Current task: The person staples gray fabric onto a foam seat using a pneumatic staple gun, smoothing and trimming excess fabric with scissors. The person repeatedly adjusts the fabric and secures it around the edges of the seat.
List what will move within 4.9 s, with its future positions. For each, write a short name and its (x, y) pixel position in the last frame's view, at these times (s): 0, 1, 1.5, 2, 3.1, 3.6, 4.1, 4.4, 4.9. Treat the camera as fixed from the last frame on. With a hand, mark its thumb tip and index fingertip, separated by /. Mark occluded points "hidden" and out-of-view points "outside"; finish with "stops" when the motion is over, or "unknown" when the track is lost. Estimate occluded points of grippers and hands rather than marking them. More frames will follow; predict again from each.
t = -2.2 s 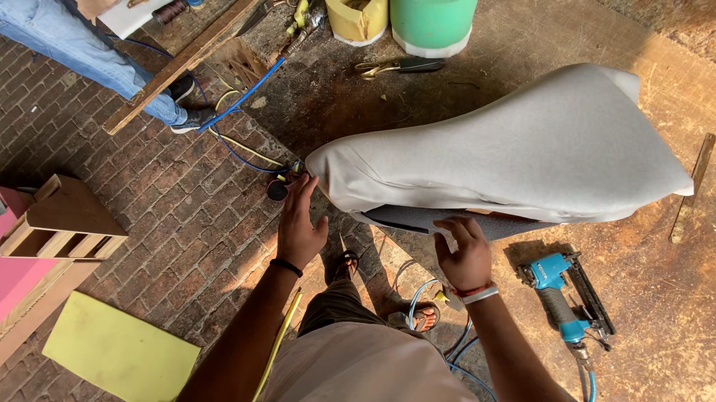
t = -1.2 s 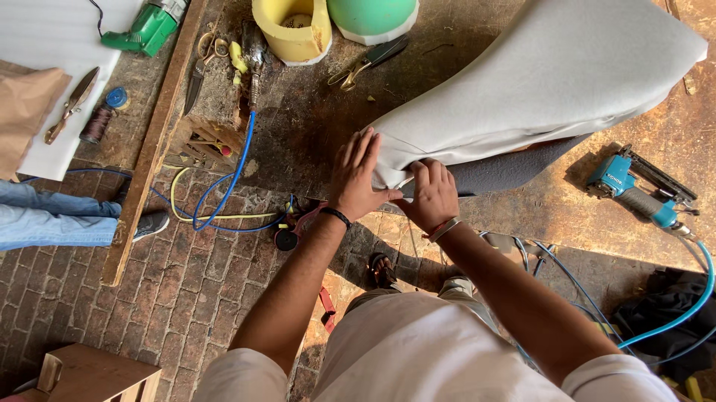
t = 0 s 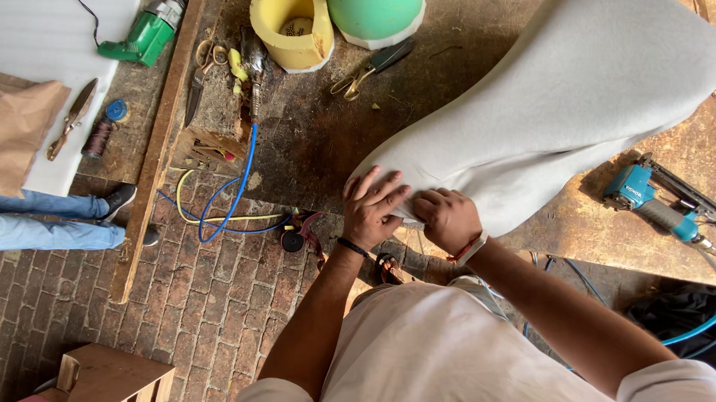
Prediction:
gray fabric seat cover: (543, 117) (556, 84) (556, 84) (556, 84) (556, 84) (556, 84) (556, 84) (536, 95) (517, 96)
black-bladed scissors with brass handles: (371, 68) (371, 68) (372, 70) (361, 69) (631, 158) (609, 157) (646, 152) (642, 145) (602, 139)
left hand: (404, 208)/(408, 190) (374, 95)/(366, 73) (365, 99)/(351, 81) (361, 108)/(356, 99) (674, 161)/(658, 163) (611, 164)/(604, 157) (541, 154)/(531, 151) (531, 154)/(540, 163) (531, 161)/(541, 172)
right hand: (427, 215)/(417, 206) (459, 122)/(458, 119) (459, 127)/(458, 126) (461, 126)/(456, 122) (659, 232)/(632, 208) (654, 195)/(646, 194) (698, 177)/(688, 170) (690, 171)/(676, 166) (652, 162)/(661, 152)

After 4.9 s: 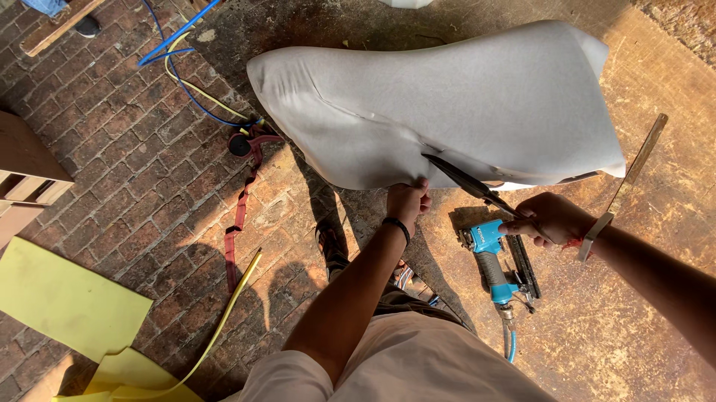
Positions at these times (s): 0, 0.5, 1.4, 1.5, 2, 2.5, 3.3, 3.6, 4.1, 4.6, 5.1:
gray fabric seat cover: (442, 112) (449, 105) (443, 117) (443, 117) (443, 117) (443, 117) (443, 117) (443, 117) (443, 117) (443, 117) (473, 137)
black-bladed scissors with brass handles: (483, 192) (452, 170) (319, 153) (294, 132) (244, 44) outside outside stops
steel-bladed scissors with brass handles: outside outside outside outside outside outside outside outside outside (270, 171) (425, 252)
left hand: (426, 177)/(427, 190) (416, 184)/(417, 199) (248, 175)/(261, 173) (234, 167)/(248, 165) (168, 117)/(183, 120) (123, 74)/(139, 81) (130, 89)/(145, 98) (128, 96)/(142, 106) (117, 69)/(133, 76) (205, 161)/(220, 167) (328, 178)/(329, 153)
right hand: (503, 231)/(521, 233) (467, 202)/(481, 202) (324, 190)/(335, 198) (284, 167)/(293, 176) (188, 33)/(199, 47) outside outside outside outside/(199, 4) (235, 200)/(240, 213) (401, 294)/(414, 304)

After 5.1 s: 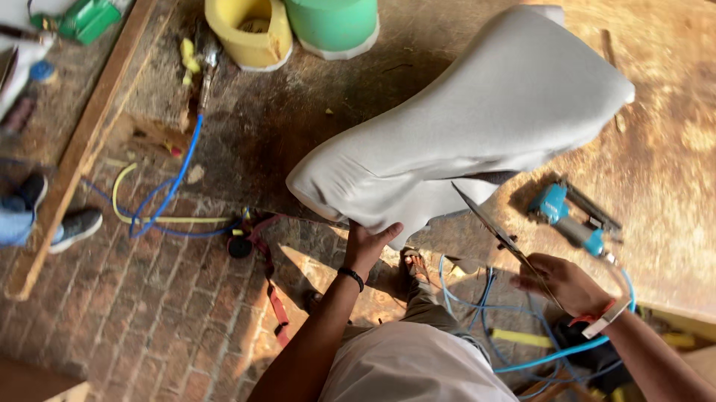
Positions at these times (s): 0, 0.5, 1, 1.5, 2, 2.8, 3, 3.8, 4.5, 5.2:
gray fabric seat cover: (475, 123) (457, 113) (448, 105) (443, 102) (443, 105) (440, 107) (438, 106) (438, 106) (457, 107) (470, 111)
steel-bladed scissors with brass handles: (503, 238) (452, 168) (429, 159) (419, 158) (423, 160) (371, 195) (365, 189) (295, 103) (287, 107) (287, 107)
gray fabric offcut: hidden hidden hidden hidden hidden (387, 237) (335, 282) hidden hidden hidden
left hand: (399, 226)/(375, 204) (386, 212)/(386, 212) (376, 216)/(379, 216) (377, 219)/(378, 217) (370, 226)/(376, 231) (366, 252)/(371, 256) (308, 306)/(308, 312) (334, 204)/(303, 147) (329, 187)/(317, 135) (328, 187)/(331, 156)
right hand: (516, 285)/(525, 286) (481, 190)/(480, 181) (459, 172)/(480, 156) (449, 168)/(466, 153) (458, 165)/(470, 157) (404, 202)/(413, 191) (401, 204)/(410, 198) (301, 118)/(307, 113) (345, 168)/(342, 185) (348, 171)/(348, 189)

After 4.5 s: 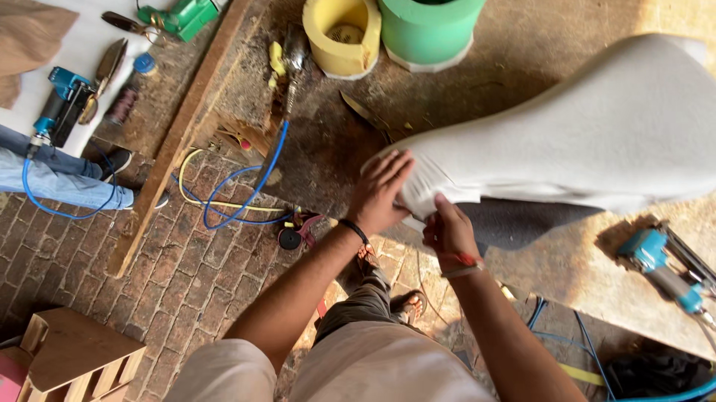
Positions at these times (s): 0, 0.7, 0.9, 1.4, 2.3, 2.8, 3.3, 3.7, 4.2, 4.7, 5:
gray fabric seat cover: (565, 140) (580, 145) (584, 163) (586, 165) (580, 138) (585, 134) (579, 141) (581, 145) (578, 143) (581, 139) (570, 142)
blue pneumatic staple gun: (667, 266) (667, 266) (667, 266) (667, 266) (667, 266) (667, 266) (667, 266) (667, 266) (667, 266) (695, 272) (647, 262)
left hand: (412, 210)/(410, 158) (409, 209)/(422, 181) (414, 214)/(426, 197) (415, 213)/(428, 206) (411, 183)/(412, 175) (409, 202)/(411, 195) (439, 137)/(434, 123) (432, 197)/(436, 159) (427, 203)/(432, 154) (415, 191)/(425, 142) (410, 190)/(423, 141)
right hand: (438, 196)/(431, 213) (442, 200)/(439, 219) (440, 203)/(430, 220) (435, 226)/(435, 233) (425, 190)/(425, 162) (434, 195)/(423, 182) (431, 213)/(434, 201) (434, 212)/(435, 212) (428, 195)/(423, 198) (611, 263)/(681, 255) (607, 264)/(636, 244)

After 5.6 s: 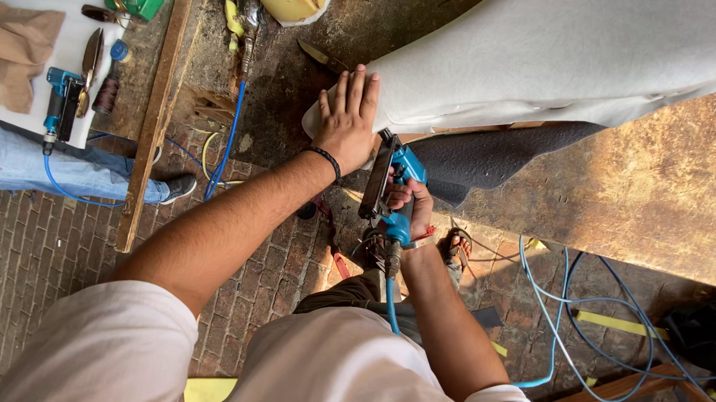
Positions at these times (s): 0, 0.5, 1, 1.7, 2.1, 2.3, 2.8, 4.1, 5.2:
gray fabric seat cover: (526, 67) (530, 66) (555, 57) (578, 50) (570, 53) (568, 55) (570, 51) (561, 63) (558, 64)
blue pneumatic staple gun: (392, 188) (395, 183) (482, 200) (553, 192) (551, 191) (551, 191) (553, 193) (440, 189) (407, 192)
left hand: (372, 132)/(372, 73) (372, 129)/(373, 73) (380, 132)/(380, 75) (396, 103)/(390, 61) (403, 130)/(413, 79) (407, 130)/(410, 74) (405, 124)/(413, 65) (405, 132)/(417, 73) (399, 130)/(405, 74)
right hand: (412, 178)/(394, 170) (417, 172)/(395, 167) (475, 192)/(475, 195) (522, 199)/(530, 169) (411, 127)/(411, 134) (405, 120)/(401, 121) (511, 227)/(558, 159) (444, 202)/(450, 165) (432, 194)/(415, 201)

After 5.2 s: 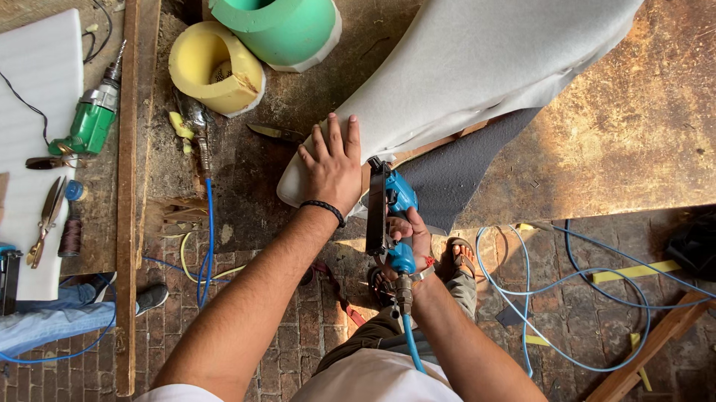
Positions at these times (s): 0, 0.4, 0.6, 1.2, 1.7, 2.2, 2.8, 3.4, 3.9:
gray fabric seat cover: (470, 67) (469, 70) (468, 69) (477, 56) (468, 54) (460, 61) (464, 64) (453, 61) (453, 61)
blue pneumatic staple gun: (390, 214) (387, 207) (389, 206) (441, 197) (429, 186) (414, 200) (411, 206) (510, 173) (492, 170)
left hand: (362, 164)/(349, 116) (360, 167)/(349, 118) (359, 166)/(349, 116) (392, 152)/(366, 95) (371, 149)/(364, 96) (374, 146)/(370, 93) (377, 156)/(374, 97) (346, 186)/(337, 142) (334, 202)/(304, 166)
right hand: (413, 209)/(401, 220) (407, 204)/(407, 221) (407, 202)/(386, 199) (444, 216)/(428, 174) (437, 204)/(424, 165) (428, 208)/(418, 173) (421, 207)/(419, 182) (504, 200)/(500, 156) (376, 190)/(362, 172)

